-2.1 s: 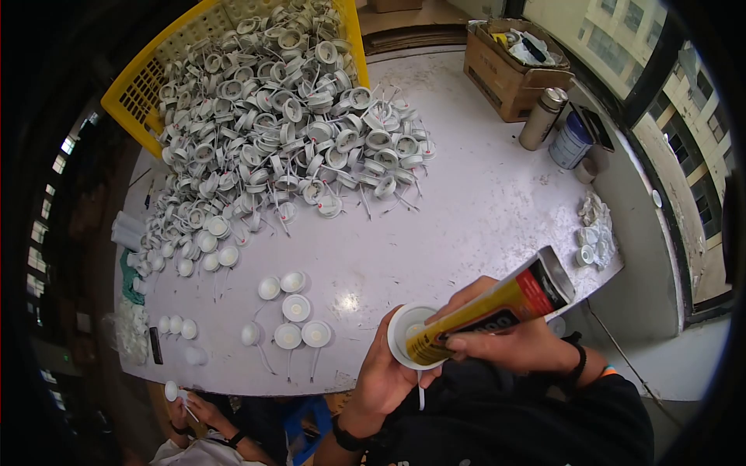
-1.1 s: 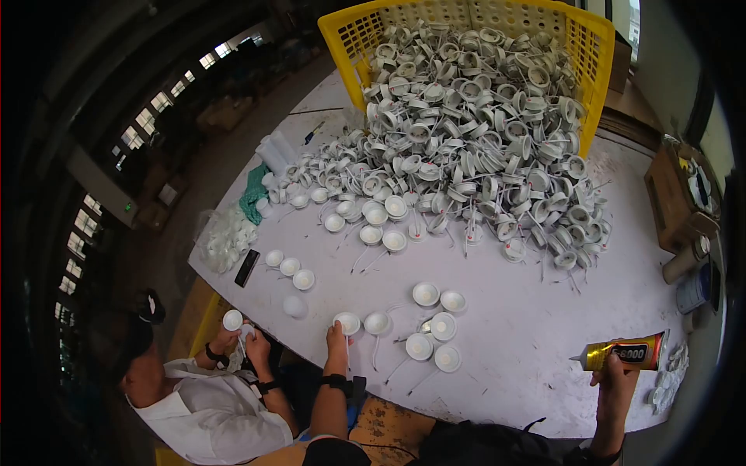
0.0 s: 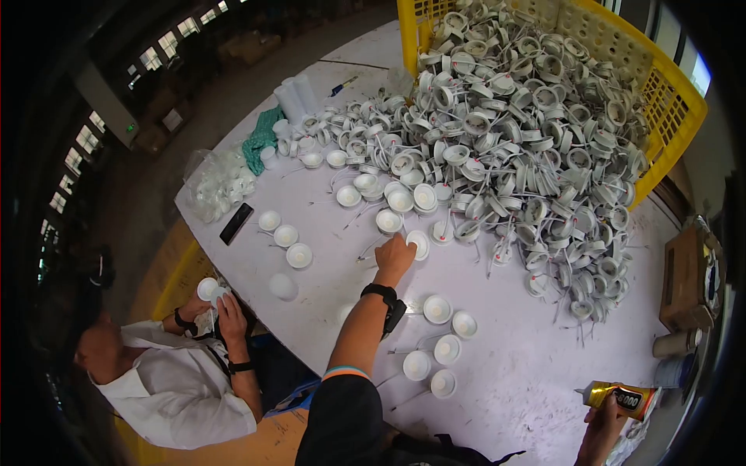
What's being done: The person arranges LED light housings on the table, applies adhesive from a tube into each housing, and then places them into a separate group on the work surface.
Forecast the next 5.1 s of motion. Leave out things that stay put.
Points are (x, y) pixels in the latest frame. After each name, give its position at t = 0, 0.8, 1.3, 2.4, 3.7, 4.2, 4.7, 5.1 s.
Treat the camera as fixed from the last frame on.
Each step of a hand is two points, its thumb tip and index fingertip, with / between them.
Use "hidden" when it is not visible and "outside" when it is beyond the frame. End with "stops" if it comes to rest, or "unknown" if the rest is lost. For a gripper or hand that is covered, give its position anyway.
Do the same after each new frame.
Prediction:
yellow glue tube: (618, 398) (631, 445) hidden outside (622, 446) (605, 428) (597, 379) (603, 381)
white LED housing: (416, 245) (528, 428) (556, 460) outside (465, 405) (351, 308) (357, 309) (364, 310)
left hand: (409, 245)/(399, 242) (520, 420)/(528, 415) (542, 445)/(560, 441) (570, 461)/(577, 449) (443, 390)/(465, 382) (341, 299)/(338, 299) (384, 225)/(373, 224) (383, 223)/(377, 226)
right hand: (614, 396)/(614, 387) (628, 446)/(633, 431) outside/(634, 454) outside/(614, 459) (613, 445)/(617, 434) (594, 426)/(602, 412) (586, 376)/(591, 368) (595, 378)/(601, 370)

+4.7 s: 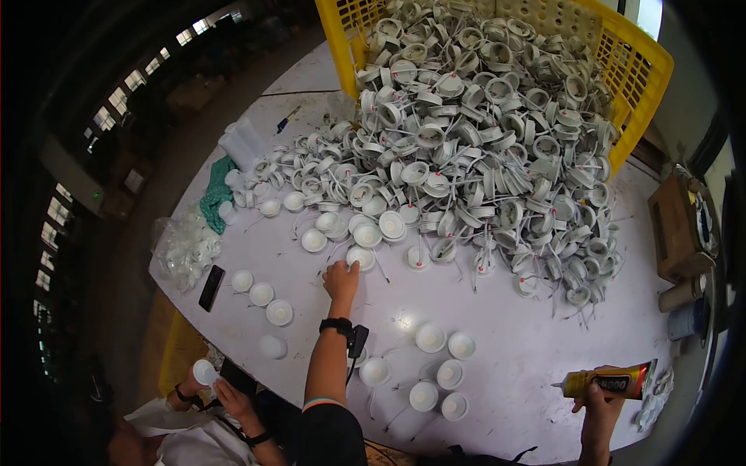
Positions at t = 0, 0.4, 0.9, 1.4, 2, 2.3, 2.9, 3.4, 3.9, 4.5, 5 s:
yellow glue tube: (606, 382) (614, 380) (642, 421) hidden hidden hidden hidden hidden (657, 424) (627, 420) (614, 389)
white LED housing: (361, 257) (357, 263) (510, 405) (603, 452) (620, 453) (620, 455) (624, 455) (622, 456) (585, 451) (336, 358) hidden
left hand: (357, 264)/(345, 264) (355, 262)/(350, 265) (483, 401)/(510, 391) (580, 441)/(597, 435) (596, 449)/(609, 434) (598, 449)/(610, 435) (600, 450)/(611, 434) (594, 452)/(605, 435) (550, 441)/(571, 433) (324, 349)/(332, 350) (357, 264)/(357, 269)
right hand: (594, 383)/(599, 371) (604, 380)/(609, 369) (637, 421)/(639, 408) unknown

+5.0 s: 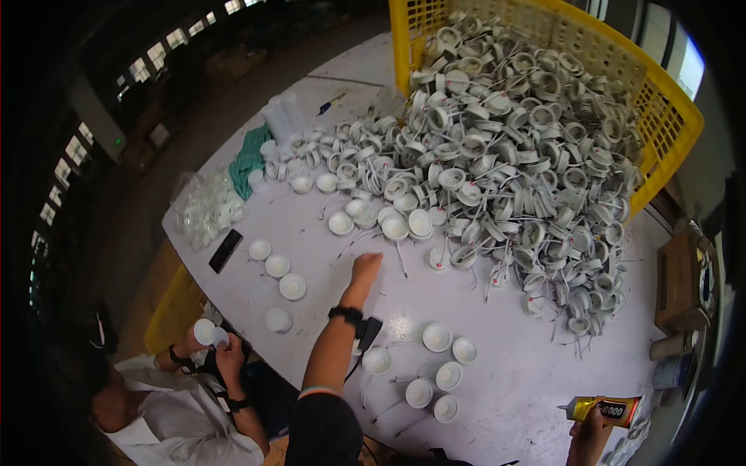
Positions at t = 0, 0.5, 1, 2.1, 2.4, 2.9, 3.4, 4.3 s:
yellow glue tube: (603, 410) (602, 394) (610, 434) hidden hidden hidden hidden hidden
white LED housing: (395, 228) (393, 232) (426, 260) outside stops
left hand: (379, 254)/(378, 259) (388, 235)/(384, 244) (419, 257)/(426, 261) outside/(581, 459) outside/(581, 462) outside/(579, 459) outside/(582, 459) outside/(582, 459)
right hand: (596, 408)/(597, 399) (595, 392)/(593, 385) (605, 433)/(607, 422) outside/(629, 464) outside/(623, 464) outside outside outside

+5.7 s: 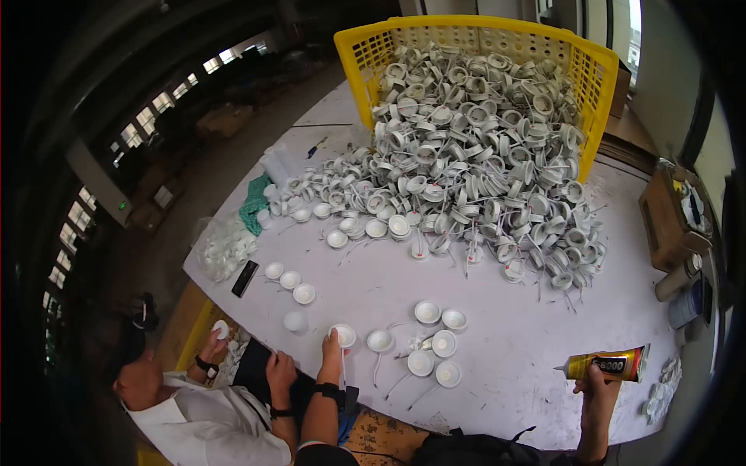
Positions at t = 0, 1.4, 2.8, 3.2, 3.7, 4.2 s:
yellow glue tube: (605, 366) (592, 335) (623, 335) (644, 354) (655, 366) (655, 393)
white LED housing: (400, 225) (400, 225) (527, 307) (587, 380) (590, 403) (585, 402)
white LED housing with red mark: (420, 249) (463, 279) (517, 289) stops
left hand: (334, 329)/(341, 331) (455, 261)/(454, 273) (515, 310)/(508, 307) (585, 394)/(583, 365) (592, 384)/(600, 374) (579, 385)/(594, 380)
right hand: (596, 365)/(598, 358) (583, 331)/(585, 329) (624, 339)/(619, 321) (644, 350)/(643, 339) (654, 367)/(651, 353) (631, 398)/(647, 376)

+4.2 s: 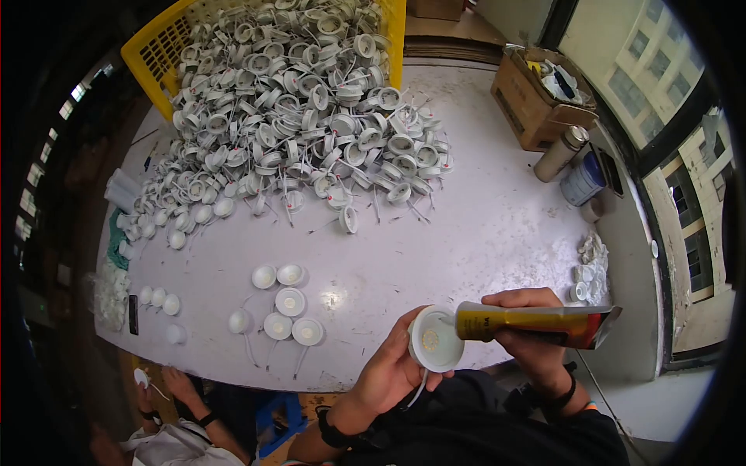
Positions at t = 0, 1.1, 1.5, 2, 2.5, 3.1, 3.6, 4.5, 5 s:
yellow glue tube: (535, 324) (524, 326) (532, 342) (507, 304) (463, 283) (386, 259) (355, 231) (487, 280) (527, 296)
white LED housing: (436, 339) (434, 342) (426, 339) (430, 335) (228, 314) (230, 311) (230, 311) (230, 311) hidden
white LED housing: (224, 207) (224, 207) (224, 207) (224, 207) (224, 207) (224, 207) (224, 207) (274, 265) (383, 334)
left hand: (399, 326)/(435, 311) (396, 330)/(433, 316) (392, 325)/(427, 311) (397, 324)/(430, 311) (210, 316)/(226, 309) (208, 267)/(210, 268) (223, 209)/(218, 213) (273, 271)/(287, 267) (338, 318)/(382, 313)
right hand: (491, 336)/(507, 302) (481, 335)/(488, 303) (496, 366)/(495, 338) (469, 317)/(479, 289) (446, 287)/(449, 272) (374, 258)/(383, 250) (346, 233)/(350, 227) (477, 282)/(475, 266) (518, 301)/(509, 284)

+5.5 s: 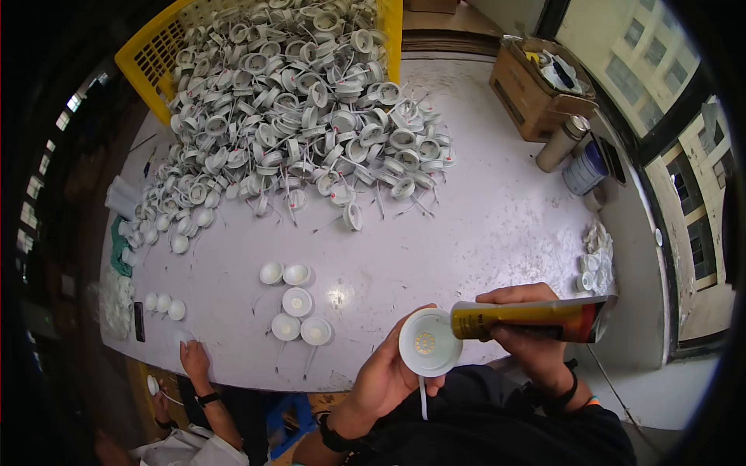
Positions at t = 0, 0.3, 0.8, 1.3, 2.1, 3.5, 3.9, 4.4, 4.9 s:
yellow glue tube: (530, 320) (525, 322) (513, 337) (523, 346) (484, 285) (357, 229) (379, 244) (469, 280) (532, 293)
white LED housing: (430, 343) (434, 345) (438, 344) (427, 343) (320, 322) (246, 294) stops
white LED housing: (205, 218) (205, 218) (205, 218) (205, 218) (205, 218) (206, 217) (216, 236) (242, 271) (385, 334)
left hand: (394, 328)/(429, 312) (394, 332)/(434, 319) (400, 335)/(439, 322) (391, 331)/(430, 319) (297, 318)/(334, 306) (203, 221)/(202, 229) (212, 240)/(208, 244) (241, 275)/(245, 262) (353, 318)/(392, 303)
right hand: (491, 335)/(502, 298) (483, 334)/(491, 300) (470, 344)/(477, 315) (486, 356)/(490, 321) (454, 291)/(460, 273) (345, 232)/(352, 226) (361, 248)/(373, 239) (453, 281)/(455, 268) (516, 299)/(514, 278)

